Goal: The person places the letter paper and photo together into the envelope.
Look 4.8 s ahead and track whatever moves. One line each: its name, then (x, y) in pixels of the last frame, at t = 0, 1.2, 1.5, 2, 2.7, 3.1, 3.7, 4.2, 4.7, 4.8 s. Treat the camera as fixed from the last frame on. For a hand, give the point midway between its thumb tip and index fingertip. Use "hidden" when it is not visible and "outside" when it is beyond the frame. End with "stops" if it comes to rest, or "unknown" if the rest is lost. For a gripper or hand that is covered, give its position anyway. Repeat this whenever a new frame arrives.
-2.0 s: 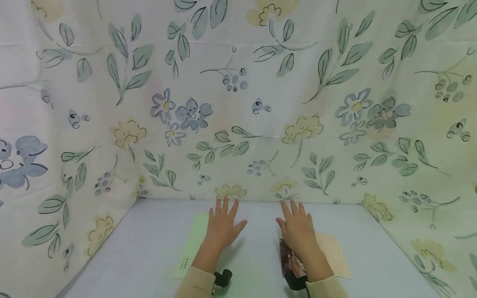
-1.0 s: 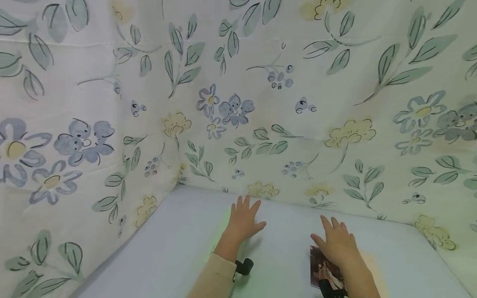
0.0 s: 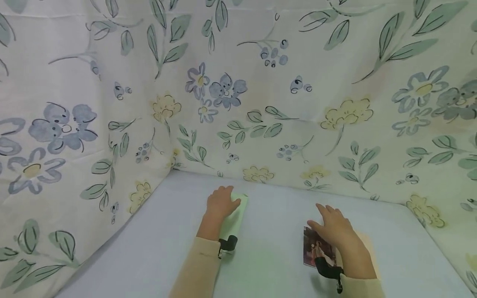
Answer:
light green envelope: (227, 222) (226, 217) (222, 220) (217, 216) (210, 213) (207, 215) stops
dark portrait photo: (319, 248) (319, 248) (319, 248) (319, 248) (319, 243) (320, 239) (327, 234) (327, 231) (320, 215) (320, 211)
left hand: (234, 195) (234, 212) (233, 214) (231, 207) (223, 204) (217, 207) stops
right hand: (312, 215) (314, 230) (316, 237) (319, 247) (320, 230) (328, 220) (337, 216) (339, 213) stops

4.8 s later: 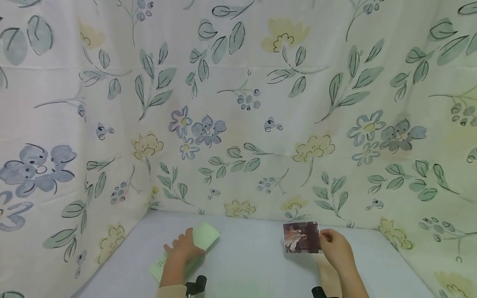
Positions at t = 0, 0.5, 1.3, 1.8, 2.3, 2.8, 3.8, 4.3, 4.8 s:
light green envelope: (186, 252) (187, 252) (196, 244) (187, 245) (196, 239) (203, 235) (220, 232) (230, 234) (232, 233)
dark portrait photo: (302, 238) (299, 238) (298, 237) (297, 234) (296, 229) (292, 227) (286, 223) (284, 228) (284, 230)
left hand: (196, 244) (199, 244) (211, 236) (201, 236) (207, 233) (214, 229) (231, 230) (242, 235) (244, 236)
right hand: (322, 237) (320, 238) (319, 232) (316, 227) (317, 225) (313, 227) (306, 230) stops

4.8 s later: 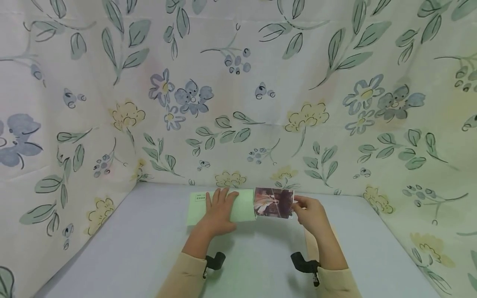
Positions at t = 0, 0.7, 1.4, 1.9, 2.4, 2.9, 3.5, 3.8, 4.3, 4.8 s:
light green envelope: (221, 207) (223, 208) (226, 209) (223, 207) (222, 206) (222, 208) (224, 207) (225, 207) (229, 206) (237, 208)
dark portrait photo: (274, 203) (272, 206) (267, 205) (262, 202) (261, 200) (259, 199) (260, 200) (260, 201) (263, 199) hidden
left hand: (234, 210) (234, 210) (236, 211) (234, 210) (232, 209) (233, 209) (236, 210) (237, 210) (243, 211) (248, 213)
right hand: (294, 202) (293, 202) (284, 203) (284, 201) (281, 201) (279, 204) (272, 212) stops

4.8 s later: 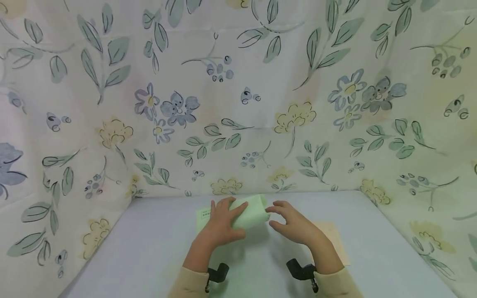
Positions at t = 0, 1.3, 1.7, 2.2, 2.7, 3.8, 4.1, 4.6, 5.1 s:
left hand: (244, 219) (250, 220) (251, 222) (251, 221) (251, 221) (249, 219) (240, 215) (236, 214) (234, 214)
right hand: (268, 219) (280, 189) (277, 192) (277, 193) (276, 194) (286, 193) (304, 192) (312, 217) (317, 235)

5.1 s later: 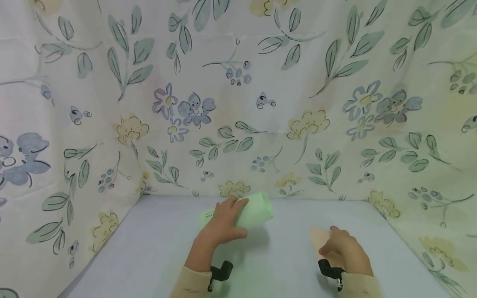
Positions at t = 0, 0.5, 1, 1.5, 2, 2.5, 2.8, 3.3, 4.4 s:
peach letter paper: (332, 250) (332, 250) (332, 250) (333, 248) (332, 250) (331, 248) (330, 244) (332, 235) (332, 235)
right hand: (326, 242) (326, 244) (326, 244) (325, 242) (329, 239) (333, 232) (338, 228) (349, 219) (358, 230)

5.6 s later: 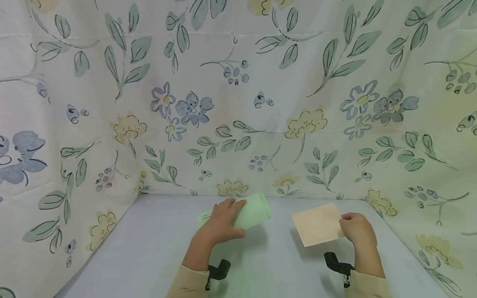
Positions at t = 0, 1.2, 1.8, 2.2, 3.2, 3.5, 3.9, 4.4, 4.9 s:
peach letter paper: (318, 224) (300, 211) (297, 204) (293, 204) (291, 206) (292, 206) stops
right hand: (346, 222) (322, 212) (321, 205) (316, 205) stops

